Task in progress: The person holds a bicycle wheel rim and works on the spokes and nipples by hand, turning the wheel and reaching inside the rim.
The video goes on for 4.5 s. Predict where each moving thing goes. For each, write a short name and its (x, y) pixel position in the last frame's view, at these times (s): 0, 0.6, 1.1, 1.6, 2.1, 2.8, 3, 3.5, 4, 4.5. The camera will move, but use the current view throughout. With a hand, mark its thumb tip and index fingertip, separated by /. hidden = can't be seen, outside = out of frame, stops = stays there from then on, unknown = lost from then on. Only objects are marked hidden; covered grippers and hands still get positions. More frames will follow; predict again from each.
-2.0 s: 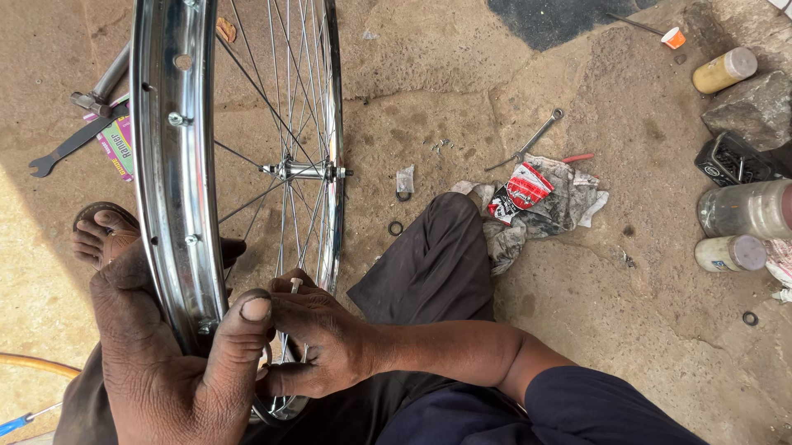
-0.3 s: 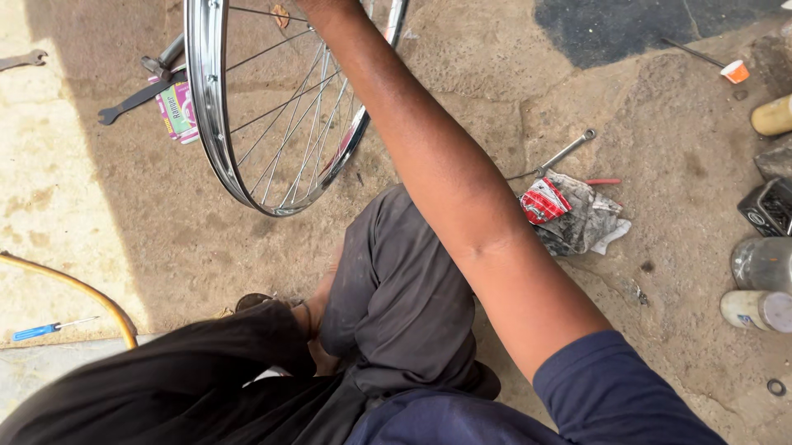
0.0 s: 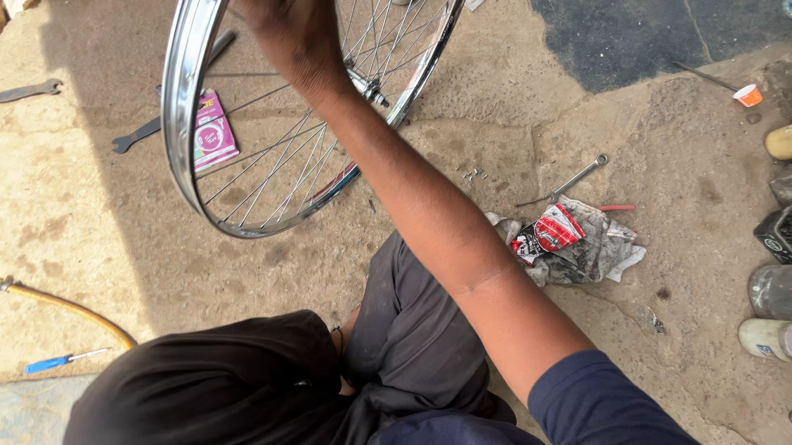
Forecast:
chrome spoked bicycle wheel: (303, 105) (265, 121) (279, 124) (286, 134) (271, 175) (236, 196) (212, 230) (218, 240) (232, 242) (225, 246)
small metal spoke key: hidden (229, 74) hidden hidden hidden (264, 278) hidden hidden hidden hidden
left hand: (239, 329)/(242, 319) (273, 329)/(284, 325) (222, 378)/(238, 373) (124, 415)/(111, 414) (299, 335)/(230, 298) (270, 348)/(220, 327) (250, 363)/(163, 336) (272, 369)/(165, 313) (277, 383)/(179, 316) (208, 349)/(194, 291)
right hand: outside (163, 76)/(190, 55) (219, 83)/(225, 54) (225, 229)/(232, 172) (250, 282)/(264, 215) (236, 291)/(223, 273) (250, 348)/(228, 313) (252, 364)/(239, 311) (254, 354)/(245, 292) (247, 342)/(253, 318)

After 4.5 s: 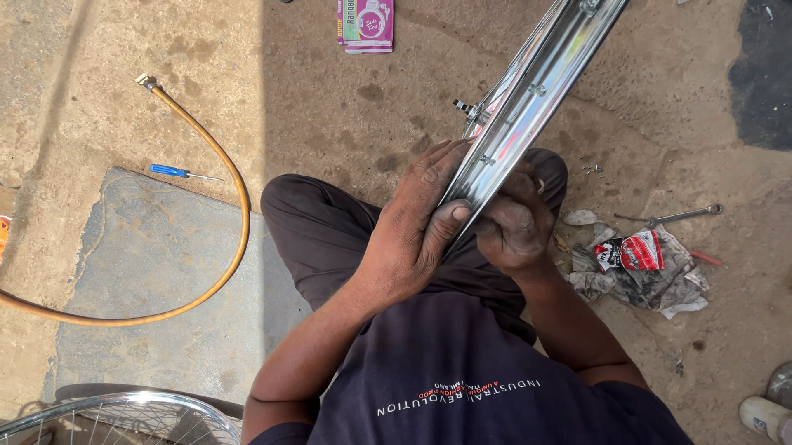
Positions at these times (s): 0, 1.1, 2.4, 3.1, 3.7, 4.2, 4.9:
chrome spoked bicycle wheel: (514, 117) (516, 113) (513, 114) (506, 117) (512, 117) (493, 123) (471, 119)
left hand: (471, 210)/(467, 148) (450, 229)/(418, 149) (452, 230)/(407, 153) (443, 233)/(403, 155) (449, 236)/(405, 159) (464, 181)/(466, 120) (397, 251)/(405, 208)
right hand: (463, 217)/(482, 199) (466, 191)/(491, 155) (447, 207)/(477, 147) (449, 193)/(471, 149) (434, 186)/(448, 156) (475, 194)/(496, 171) (447, 193)/(457, 163)

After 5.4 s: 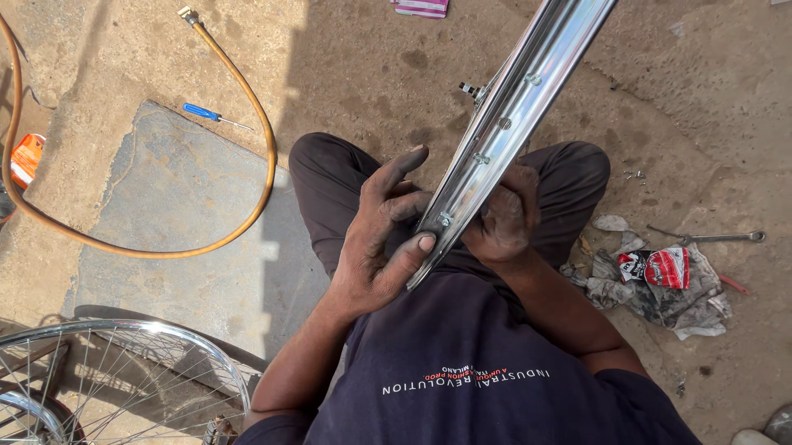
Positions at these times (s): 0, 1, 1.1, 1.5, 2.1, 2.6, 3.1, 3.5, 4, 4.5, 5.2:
chrome spoked bicycle wheel: (507, 117) (477, 122) (480, 119) (483, 115) (490, 117) (508, 122) (510, 127) (516, 124) (517, 123) (498, 121) (503, 122)
left hand: (432, 241)/(433, 196) (439, 223)/(430, 165) (443, 225)/(433, 166) (477, 275)/(429, 159) (482, 266)/(424, 162) (491, 277)/(439, 165) (495, 281)/(444, 170) (496, 278)/(446, 166) (495, 179)/(496, 110) (443, 243)/(447, 182) (437, 248)/(436, 176)
right hand: (444, 199)/(475, 176) (445, 224)/(465, 196) (431, 205)/(453, 173) (445, 225)/(461, 188) (444, 227)/(449, 175) (457, 240)/(455, 192) (458, 255)/(467, 192) (459, 236)/(457, 192) (495, 197)/(515, 169) (451, 209)/(446, 203) (440, 265)/(448, 215)

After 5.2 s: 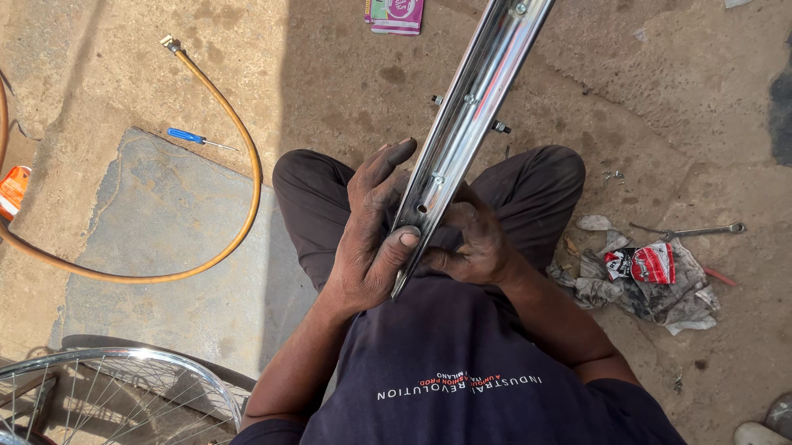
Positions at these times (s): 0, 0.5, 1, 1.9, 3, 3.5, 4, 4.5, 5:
left hand: (413, 237)/(411, 169) (414, 235)/(414, 170) (434, 274)/(417, 174) (442, 170)/(444, 109) (419, 261)/(416, 180) (419, 259)/(418, 181) (423, 260)/(423, 183) (426, 263)/(426, 184) (423, 246)/(426, 172)
right hand: (420, 258)/(425, 208) (419, 256)/(427, 218) (431, 258)/(437, 202) (453, 217)/(471, 191) (424, 250)/(435, 204) (433, 251)/(444, 204) (434, 261)/(448, 204) (436, 263)/(450, 205) (429, 259)/(439, 210)

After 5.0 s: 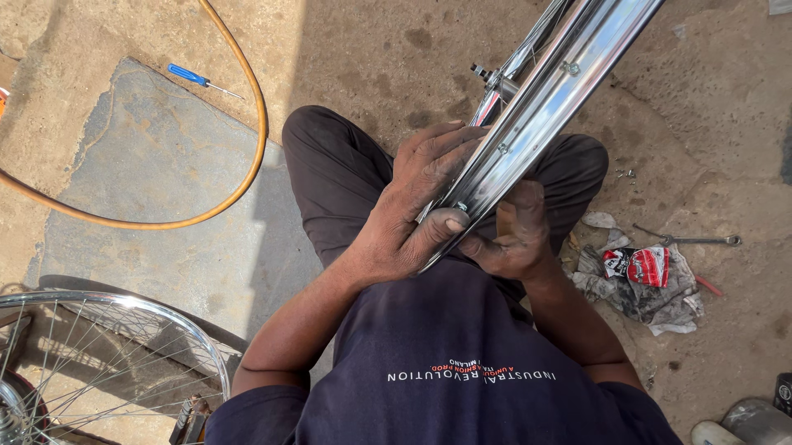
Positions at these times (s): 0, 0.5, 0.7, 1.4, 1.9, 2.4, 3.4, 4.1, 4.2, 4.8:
chrome spoked bicycle wheel: (535, 105) (547, 109) (539, 101) (515, 100) (527, 99) (531, 101) (539, 104) (520, 102) (521, 102) (514, 96)
left hand: (466, 225)/(478, 146) (491, 199)/(503, 139) (465, 211)/(475, 148) (445, 236)/(448, 140) (450, 246)/(454, 146) (461, 242)/(457, 144) (466, 243)/(468, 152) (481, 189)/(484, 115) (477, 196)/(480, 123) (446, 208)/(452, 143)
right hand: (455, 239)/(475, 190) (497, 174)/(511, 150) (489, 184)/(494, 168) (456, 204)/(474, 169) (456, 216)/(483, 169) (464, 217)/(484, 173) (467, 212)/(490, 168) (473, 195)/(505, 169) (496, 177)/(539, 146) (464, 193)/(472, 167)

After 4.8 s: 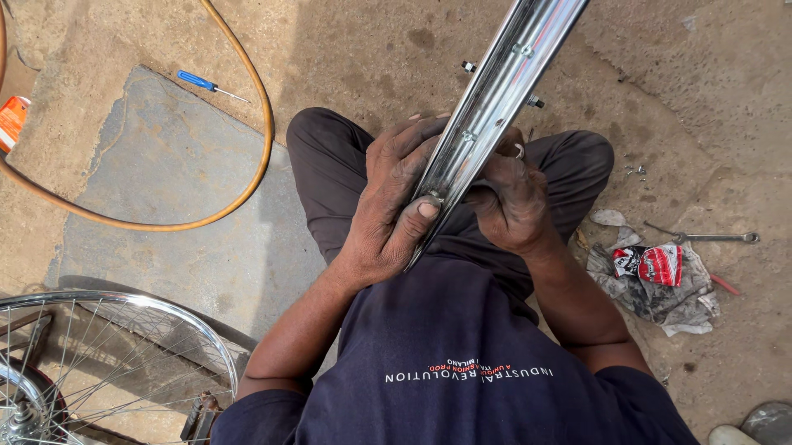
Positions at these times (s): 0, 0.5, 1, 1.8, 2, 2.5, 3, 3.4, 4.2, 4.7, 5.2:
chrome spoked bicycle wheel: (499, 96) (510, 93) (515, 93) (505, 99) (511, 99) (505, 102) (503, 102) (497, 127) (508, 101) (502, 105) (503, 106)
small metal spoke key: (517, 151) hidden hidden (501, 164) hidden hidden hidden hidden hidden hidden hidden
left hand: (434, 210)/(439, 146) (440, 218)/(434, 141) (444, 220)/(437, 142) (439, 221)/(435, 146) (441, 221)/(437, 147) (415, 227)/(427, 138) (442, 230)/(436, 148) (494, 161)/(491, 97) (446, 213)/(453, 152) stops
right hand: (456, 194)/(462, 168) (426, 227)/(449, 176) (428, 226)/(456, 173) (425, 208)/(447, 177) (433, 228)/(452, 188) (429, 215)/(446, 171) (450, 231)/(480, 177) (454, 227)/(477, 200) (467, 174)/(460, 161) (462, 175)/(465, 150) (454, 202)/(454, 176)

